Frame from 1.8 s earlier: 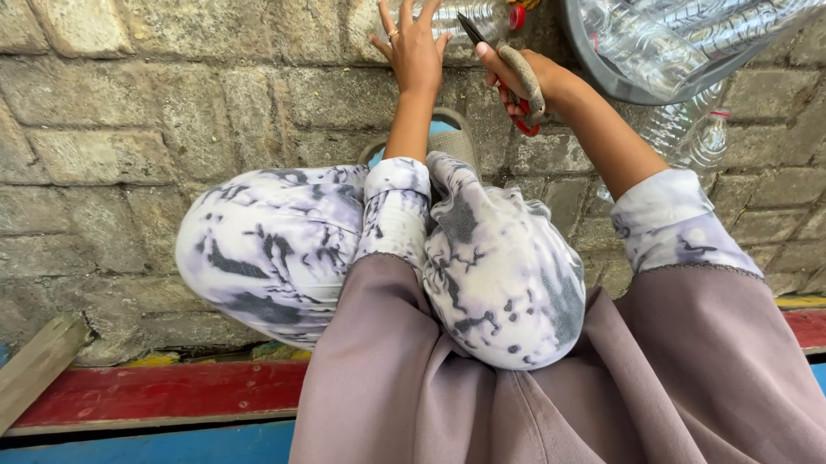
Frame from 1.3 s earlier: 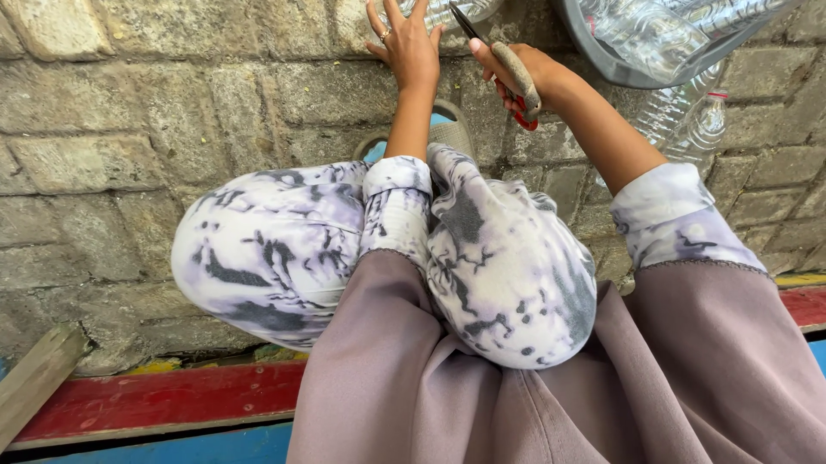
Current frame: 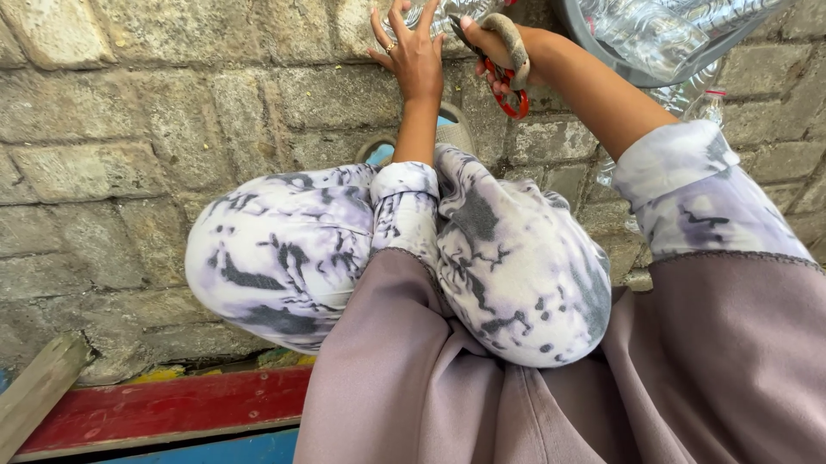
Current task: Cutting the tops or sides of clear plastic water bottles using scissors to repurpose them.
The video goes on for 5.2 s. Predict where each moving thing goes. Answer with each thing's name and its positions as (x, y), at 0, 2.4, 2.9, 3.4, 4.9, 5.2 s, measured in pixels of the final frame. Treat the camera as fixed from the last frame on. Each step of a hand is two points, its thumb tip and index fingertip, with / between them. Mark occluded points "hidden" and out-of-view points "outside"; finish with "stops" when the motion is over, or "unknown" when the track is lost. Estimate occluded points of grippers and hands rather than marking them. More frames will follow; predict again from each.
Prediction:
red-handled scissors: (496, 62) outside (778, 74) (637, 191) (658, 204) (660, 207)
clear plastic bottle with red cap: (439, 15) hidden outside outside outside outside
left hand: (442, 36)/outside outside outside (601, 7)/outside (638, 25)/outside (635, 20)/outside
right hand: (461, 19)/(480, 69) outside (792, 63)/(792, 19) (650, 199)/(598, 171) (656, 210)/(618, 184) (659, 214)/(619, 180)

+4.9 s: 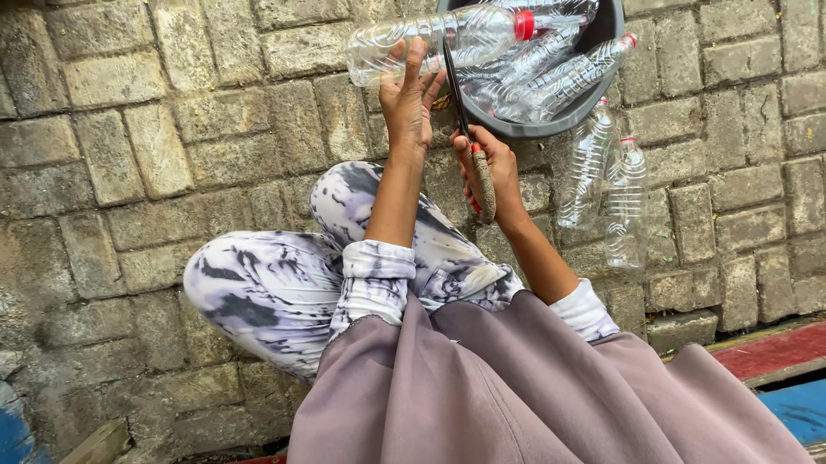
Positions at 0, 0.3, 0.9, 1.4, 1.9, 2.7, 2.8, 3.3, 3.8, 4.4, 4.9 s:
left hand: (417, 54)/(406, 44) (417, 53)/(406, 44) (420, 50)/(406, 42) (423, 52)/(409, 40) (415, 52)/(403, 45) (421, 54)/(395, 38) (420, 54)/(392, 39) (423, 56)/(386, 34) (421, 58)/(385, 32) (404, 57)/(395, 40) (403, 54)/(393, 39)
right hand: (454, 137)/(450, 142) (452, 135)/(447, 138) (455, 133)/(448, 137) (454, 130)/(448, 136) (444, 143)/(448, 143) (447, 135)/(443, 137) (447, 137)/(441, 138) (450, 132)/(443, 136) (445, 135)/(442, 137) (435, 144)/(445, 141) (435, 140)/(440, 138)

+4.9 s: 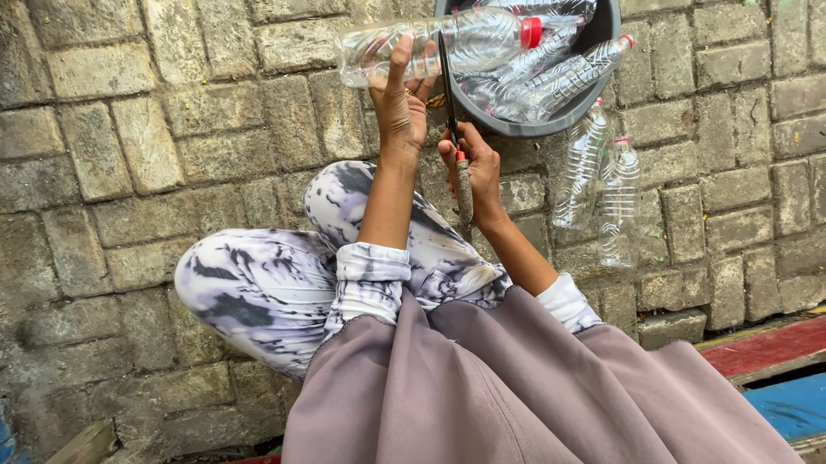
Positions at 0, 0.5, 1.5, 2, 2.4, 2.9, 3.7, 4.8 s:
left hand: (405, 53)/(395, 37) (406, 55)/(382, 35) (391, 52)/(384, 38) (393, 51)/(371, 34) (399, 55)/(383, 37) (411, 55)/(351, 25) (402, 55)/(376, 34) (404, 56)/(352, 36)

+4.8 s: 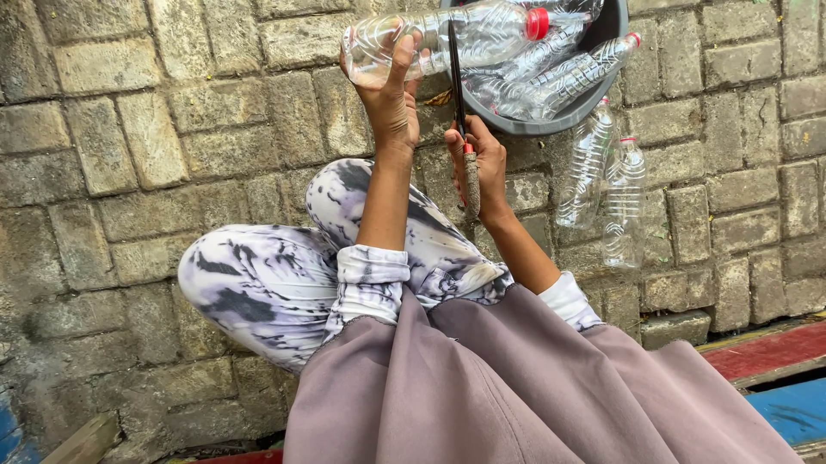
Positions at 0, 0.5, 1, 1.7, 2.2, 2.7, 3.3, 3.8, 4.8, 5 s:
left hand: (409, 52)/(357, 32) (413, 54)/(370, 23) (410, 54)/(388, 38) (410, 56)/(380, 32) (410, 57)/(359, 32) (421, 58)/(382, 24) (410, 55)/(368, 33) (407, 55)/(372, 33) stops
right hand: (449, 131)/(447, 131) (455, 129)/(449, 129) (444, 135)/(455, 136) (447, 129)/(449, 131) (460, 135)/(453, 143) (471, 129)/(459, 140) (444, 138)/(449, 142) (441, 138)/(447, 141) (448, 134)/(447, 137) (450, 130)/(446, 135)

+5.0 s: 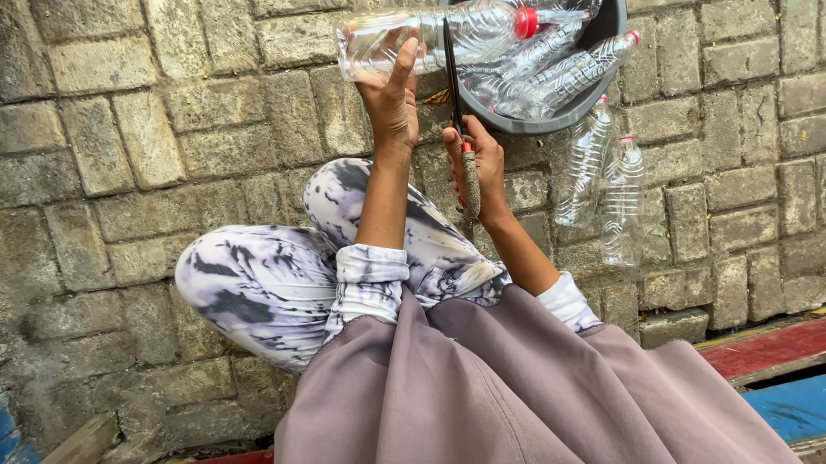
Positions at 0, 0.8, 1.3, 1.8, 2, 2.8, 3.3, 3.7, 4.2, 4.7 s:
red-handled scissors: (461, 130) (457, 136) (453, 135) (451, 134) (454, 128) (463, 113) (464, 107) (456, 119) stops
clear plastic bottle with red cap: (435, 37) (434, 42) (433, 42) (428, 42) (431, 36) (445, 26) stops
left hand: (414, 55)/(370, 25) (414, 58)/(385, 33) (413, 60)/(380, 33) (408, 60)/(376, 35) (411, 53)/(387, 27) (427, 38)/(387, 14) (429, 41)/(381, 10) (418, 43)/(423, 24) (431, 34)/(396, 7) (428, 35)/outside
right hand: (447, 128)/(443, 133) (438, 134)/(443, 136) (433, 135)/(440, 136) (434, 133)/(435, 135) (434, 124)/(440, 128) (447, 109)/(446, 110) (451, 104)/(447, 108) (439, 116)/(443, 116) stops

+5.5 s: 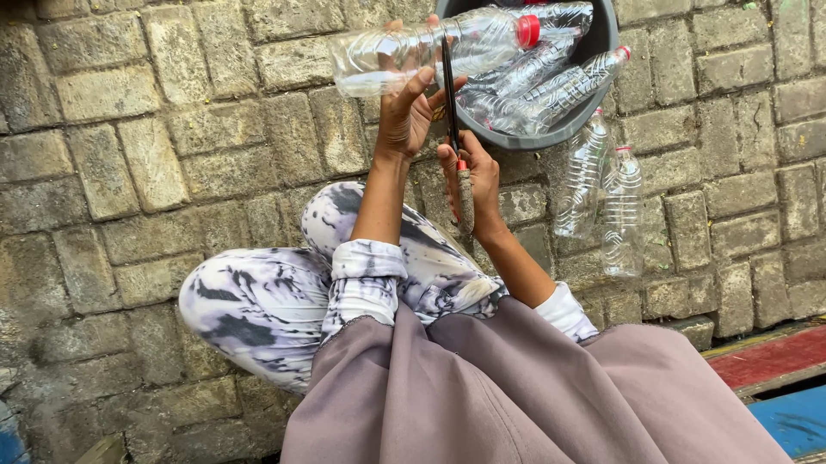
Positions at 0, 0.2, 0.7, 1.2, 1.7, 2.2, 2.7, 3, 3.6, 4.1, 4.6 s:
red-handled scissors: (457, 146) (448, 148) (447, 145) (451, 147) (454, 148) (455, 147) (455, 145) (527, 132) (545, 86) (515, 91) (412, 75)
clear plastic bottle with red cap: (435, 52) (428, 52) (429, 55) (432, 57) (428, 57) (431, 58) (428, 60) (426, 58) (433, 64) (422, 68) (347, 67)
left hand: (426, 78)/(389, 27) (418, 77)/(404, 24) (424, 73)/(404, 24) (430, 76)/(409, 25) (430, 79)/(410, 26) (431, 81)/(411, 27) (429, 82)/(405, 22) (424, 77)/(409, 23) (401, 69)/(415, 53) (377, 60)/(393, 72) unknown
right hand: (442, 144)/(441, 145) (432, 148)/(440, 147) (429, 150)/(437, 150) (433, 147)/(436, 149) (436, 148)/(440, 148) (439, 147)/(439, 147) (437, 146)/(438, 146) (549, 124)/(526, 121) (533, 69)/(541, 66) (506, 66)/(509, 67) (400, 49)/(408, 47)

